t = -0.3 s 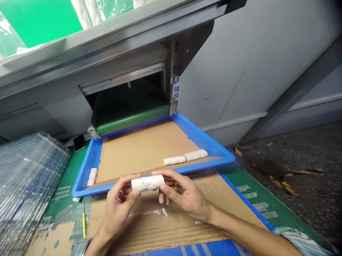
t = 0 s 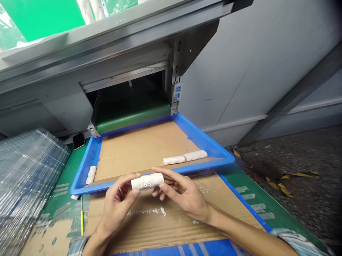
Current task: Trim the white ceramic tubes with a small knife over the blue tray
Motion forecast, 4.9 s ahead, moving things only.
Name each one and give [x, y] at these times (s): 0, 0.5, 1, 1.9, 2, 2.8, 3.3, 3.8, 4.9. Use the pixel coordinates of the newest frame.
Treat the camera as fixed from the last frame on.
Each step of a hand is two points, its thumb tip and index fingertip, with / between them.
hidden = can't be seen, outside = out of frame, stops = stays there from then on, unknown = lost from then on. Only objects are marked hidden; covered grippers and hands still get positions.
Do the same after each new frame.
white ceramic tube: [148, 181] [149, 183] [152, 183] [150, 184] [149, 183] [151, 186] [150, 187] [152, 191] [150, 199]
small pink-handled knife: [118, 196] [122, 196] [124, 198] [123, 194] [123, 195] [126, 198] [128, 198] [138, 195] [138, 201]
left hand: [138, 189]/[137, 177] [139, 188]/[138, 176] [143, 192]/[144, 179] [142, 190]/[140, 175] [141, 189]/[140, 177] [143, 193]/[143, 180] [142, 191]/[143, 180] [134, 196]/[140, 200] [151, 207]/[138, 206]
right hand: [159, 185]/[149, 170] [161, 187]/[150, 173] [159, 185]/[151, 172] [156, 190]/[150, 173] [156, 191]/[150, 171] [162, 178]/[150, 178] [156, 189]/[148, 180] [159, 198]/[148, 182] [158, 201]/[143, 192]

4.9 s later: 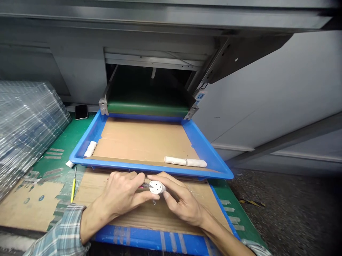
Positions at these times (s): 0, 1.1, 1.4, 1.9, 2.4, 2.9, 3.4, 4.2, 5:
small pink-handled knife: [142, 185] [142, 184] [142, 185] [143, 183] [144, 185] [145, 186] [146, 191] [149, 183] [148, 184]
left hand: [158, 194]/[139, 189] [159, 194]/[140, 187] [157, 192]/[138, 190] [157, 190]/[139, 188] [156, 190]/[141, 190] [156, 189]/[145, 195] [157, 194]/[148, 194] [147, 183]/[158, 172] [147, 182]/[158, 172]
right hand: [162, 191]/[148, 179] [164, 191]/[149, 177] [163, 189]/[150, 177] [160, 188]/[155, 174] [162, 186]/[160, 178] [163, 185]/[161, 178] [157, 195]/[153, 178] [165, 186]/[160, 176] [164, 184]/[159, 177]

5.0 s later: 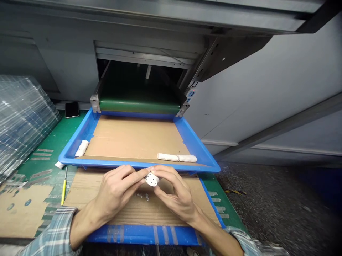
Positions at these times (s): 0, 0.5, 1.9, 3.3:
small pink-handled knife: [141, 181] [140, 179] [133, 183] [137, 180]
left hand: [140, 179]/[150, 168] [138, 178]/[149, 170] [142, 180]/[144, 181] [153, 197]/[137, 186]

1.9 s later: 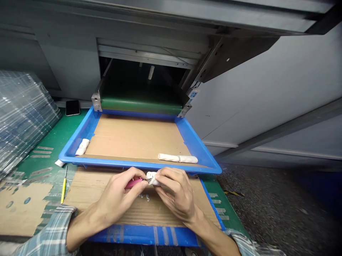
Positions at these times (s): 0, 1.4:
white ceramic tube: [153, 178] [154, 185]
left hand: [144, 180]/[145, 181] [155, 197]/[138, 186]
right hand: [160, 179]/[153, 175] [154, 186]/[148, 173]

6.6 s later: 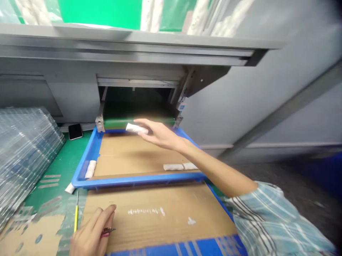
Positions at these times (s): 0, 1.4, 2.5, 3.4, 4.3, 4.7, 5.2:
white ceramic tube: [137, 129] [161, 179] [165, 185] [161, 180] [166, 183] stops
small pink-handled knife: [107, 231] [138, 189] [141, 193] [141, 189] [132, 191] stops
left hand: [105, 220]/[113, 209] [159, 183]/[153, 172] [159, 190]/[161, 179] [160, 188]/[156, 176] [158, 188]/[149, 180] stops
right hand: [140, 135]/[134, 124] [168, 186]/[166, 172] [181, 186]/[172, 180] [169, 186]/[165, 172] [171, 188]/[167, 171] stops

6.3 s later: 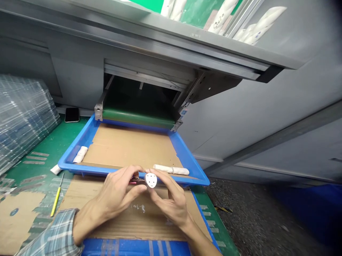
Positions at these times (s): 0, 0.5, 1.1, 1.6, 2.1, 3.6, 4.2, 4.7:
small pink-handled knife: [134, 182] [122, 182] [122, 182] [123, 182] [123, 183] [139, 185] [140, 189] [143, 183]
left hand: [146, 187]/[143, 174] [150, 189]/[135, 184] [149, 187]/[135, 185] [148, 188]/[134, 185] [149, 188]/[135, 187] [146, 186]/[144, 181] [145, 187]/[142, 188] [141, 182]/[149, 172]
right hand: [150, 186]/[149, 170] [150, 187]/[141, 172] [151, 188]/[143, 171] [153, 186]/[147, 173] [152, 184]/[150, 177] [151, 186]/[153, 177] [151, 186]/[154, 176] [156, 184]/[153, 174]

